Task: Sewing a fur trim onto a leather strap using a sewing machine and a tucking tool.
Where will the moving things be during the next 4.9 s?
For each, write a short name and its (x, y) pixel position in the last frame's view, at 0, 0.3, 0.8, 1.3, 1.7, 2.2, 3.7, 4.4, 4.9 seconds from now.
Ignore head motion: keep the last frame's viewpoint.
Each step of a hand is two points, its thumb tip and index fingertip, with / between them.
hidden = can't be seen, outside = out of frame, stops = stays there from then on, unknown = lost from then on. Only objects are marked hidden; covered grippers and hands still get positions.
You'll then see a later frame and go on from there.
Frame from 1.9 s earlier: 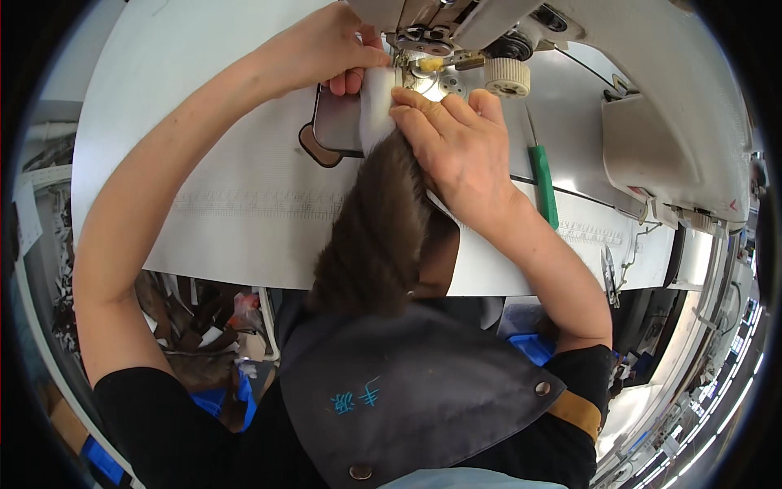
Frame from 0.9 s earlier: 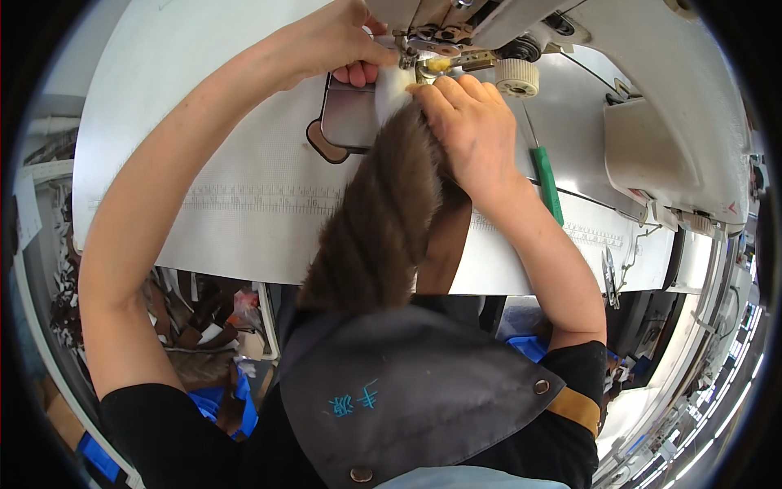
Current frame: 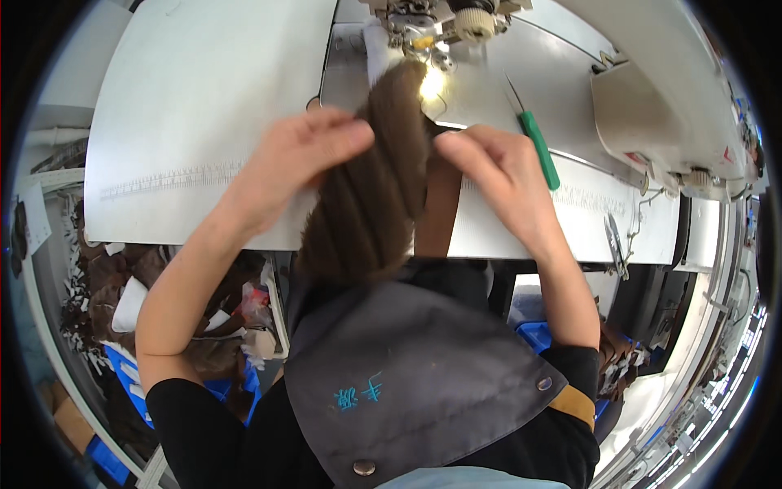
brown fur strip with white padding and brown strap: (381, 165) (375, 204) (380, 233) (354, 216) (349, 204) (355, 185) (367, 171) stops
green-handled awl: (535, 137) (535, 137) (535, 137) (535, 137) (535, 137) (535, 137) (397, 162) (403, 154) (401, 179)
left hand: (365, 135)/(366, 131) (366, 233)/(371, 236) (369, 257)/(377, 242) (356, 260)/(368, 271) (324, 91)/(332, 92) (380, 119)/(384, 79) (362, 135)/(389, 99) (354, 136)/(385, 103) (358, 137)/(380, 115)
right hand: (443, 146)/(458, 159) (400, 294)/(421, 298) (433, 103)/(415, 112) (357, 190)/(344, 196) (363, 200)/(361, 212) (366, 208)/(386, 214) (407, 189)/(408, 126) (412, 174)/(415, 121) (423, 217)/(410, 156)

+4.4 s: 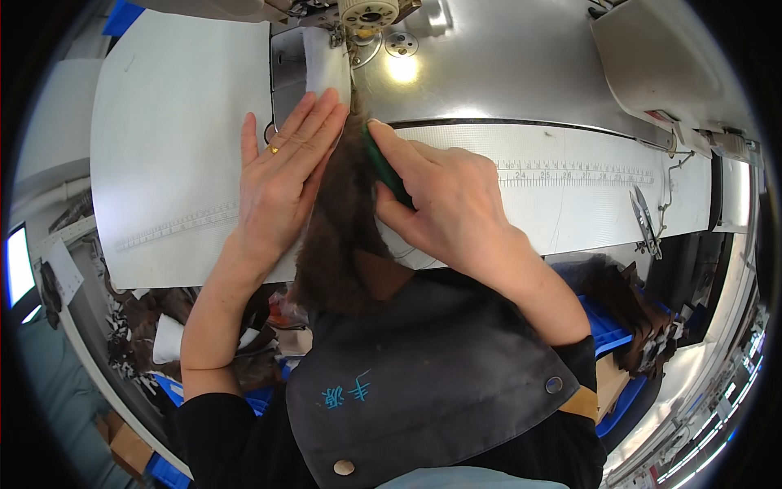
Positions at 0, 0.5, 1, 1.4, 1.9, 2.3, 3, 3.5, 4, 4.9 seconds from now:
brown fur strip with white padding and brown strap: (342, 183) (345, 187) (335, 171) (340, 176) (332, 175) stops
green-handled awl: (379, 159) (381, 187) (402, 161) (381, 139) (412, 206) (383, 141) (399, 163) (410, 179) (365, 153) (414, 142)
left hand: (324, 150)/(345, 108) (327, 150)/(343, 123) (321, 115)/(336, 86) (336, 142)/(340, 111) (316, 154)/(345, 118) (316, 157)/(346, 119) (328, 155)/(349, 117) (313, 158)/(346, 118) (324, 152)/(346, 117) (299, 141)/(313, 97)
right hand: (391, 182)/(380, 122) (412, 226)/(381, 165) (416, 194)/(404, 135) (378, 177)/(392, 122) (432, 239)/(407, 182) (392, 178)/(396, 126) unknown

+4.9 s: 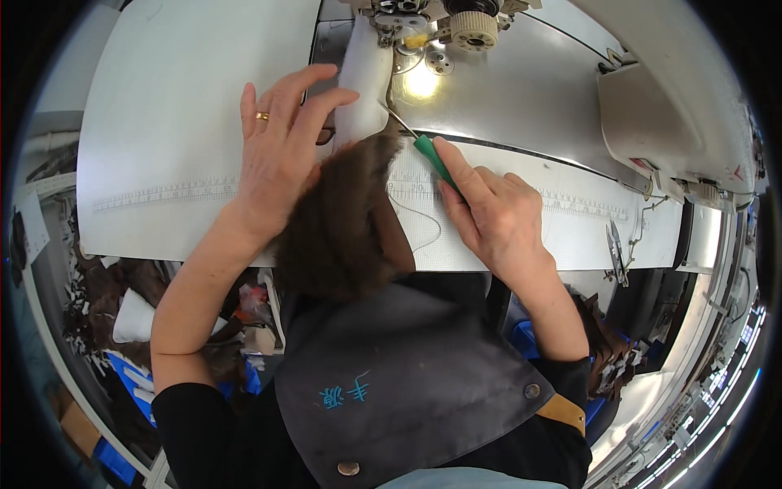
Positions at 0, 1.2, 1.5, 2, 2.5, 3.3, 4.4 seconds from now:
brown fur strip with white padding and brown strap: (354, 171) (358, 166) (358, 153) (366, 174) (366, 207) (341, 235) (348, 211)
green-handled awl: (430, 153) (440, 152) (440, 115) (498, 191) (324, 357) (378, 235) (465, 213)
left hand: (327, 129)/(355, 90) (352, 159)/(371, 131) (350, 120)/(375, 93) (343, 160)/(342, 125) (366, 256)/(362, 245) (350, 300)/(329, 314) (367, 148)/(374, 109)
right hand: (448, 185)/(439, 138) (454, 181)/(450, 139) (456, 139)/(453, 104) (458, 201)/(470, 182) (332, 349)/(356, 341) (342, 248)/(338, 254) (466, 242)/(467, 202)

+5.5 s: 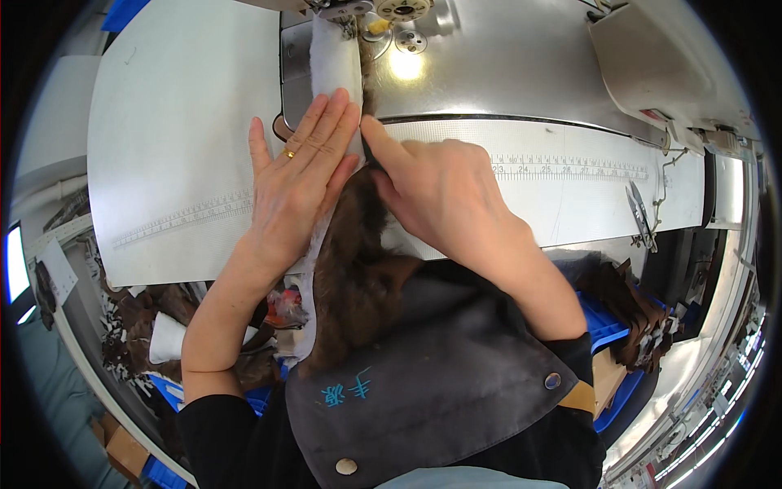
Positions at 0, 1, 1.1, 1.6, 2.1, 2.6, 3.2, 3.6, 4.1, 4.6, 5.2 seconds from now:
brown fur strip with white padding and brown strap: (348, 196) (347, 191) (347, 191) (348, 193) (341, 195) (345, 198) (363, 191) (363, 185) (364, 178) (353, 149) (345, 173)
green-handled awl: (369, 149) (376, 139) (378, 142) (397, 168) (412, 209) (378, 179) (420, 133) (389, 106) (415, 129) (428, 99) (394, 138)
left hand: (344, 156)/(355, 109) (338, 160)/(347, 111) (338, 160)/(347, 111) (337, 159)/(353, 111) (338, 167)/(351, 126) (338, 166)/(355, 124) (355, 181)/(356, 137) (355, 184)/(362, 138) (353, 186)/(364, 140) (344, 117)/(360, 80) (352, 145)/(351, 102)
right hand: (383, 166)/(373, 113) (403, 157)/(400, 131) (406, 160)/(402, 133) (398, 191)/(403, 135) (416, 217)/(409, 164) (404, 199)/(388, 144) (445, 158)/(434, 110) (408, 131)/(384, 84) (435, 148)/(409, 107) (445, 117)/(427, 77) (401, 174)/(404, 115)

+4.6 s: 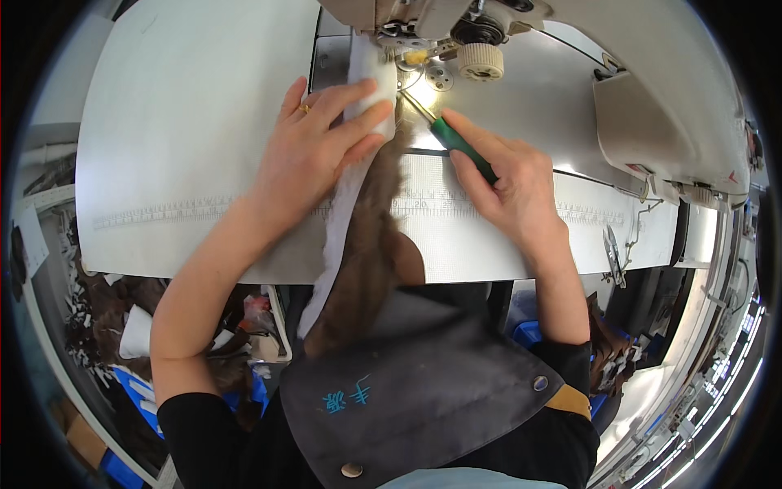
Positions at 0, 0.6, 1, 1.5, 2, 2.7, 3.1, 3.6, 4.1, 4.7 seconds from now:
brown fur strip with white padding and brown strap: (370, 171) (359, 193) (354, 194) (355, 193) (352, 190) (354, 158) (381, 164) (379, 179) (365, 186) (365, 193)
green-handled awl: (448, 137) (414, 169) (401, 212) (405, 158) (402, 216) (459, 184) (449, 199) (334, 293) (410, 131) (389, 202)
left hand: (365, 138)/(390, 106) (368, 167)/(377, 126) (359, 166)/(378, 128) (358, 166)/(376, 129) (353, 174)/(374, 143) (353, 116)/(365, 82) (387, 186)/(351, 146) (368, 203)/(368, 194) (374, 201)/(360, 228) (328, 249)/(338, 242)
right hand: (461, 156)/(452, 117) (415, 203)/(427, 149) (417, 232)/(409, 177) (406, 185)/(419, 135) (422, 243)/(405, 185) (464, 213)/(460, 183) (432, 218)/(454, 191) (343, 287)/(358, 279) (372, 125)/(372, 152) (371, 228)/(359, 239)

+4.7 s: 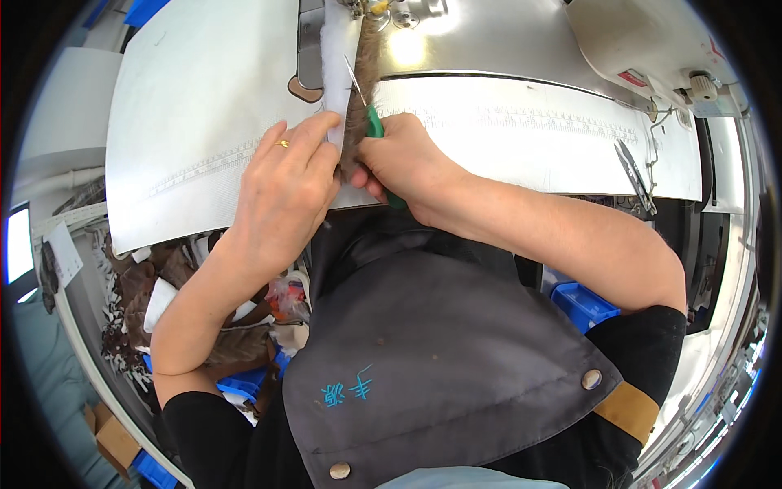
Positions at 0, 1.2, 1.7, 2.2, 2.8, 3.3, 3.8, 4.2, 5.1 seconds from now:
brown fur strip with white padding and brown strap: (347, 116) (358, 94) (358, 99) (356, 101) (353, 104) (352, 104) (351, 106) (352, 106) (357, 96)
green-handled awl: (374, 125) (393, 198) (430, 86) (385, 84) (428, 138) (386, 92) (397, 117) (395, 90) (402, 120)
left hand: (318, 170)/(324, 159) (358, 88)/(362, 54) (352, 110)/(357, 70) (352, 111)/(357, 70) (344, 108)/(355, 71) (344, 111)/(356, 73) (341, 110)/(355, 73) (341, 108)/(355, 73) (349, 102)/(357, 70)
right hand: (361, 153)/(349, 163) (403, 177)/(361, 148) (459, 113)/(455, 73) (385, 123)/(397, 79) (443, 174)/(428, 124) (397, 129)/(396, 81) (433, 147)/(415, 104) (412, 126)/(404, 78) (427, 146)/(403, 100)

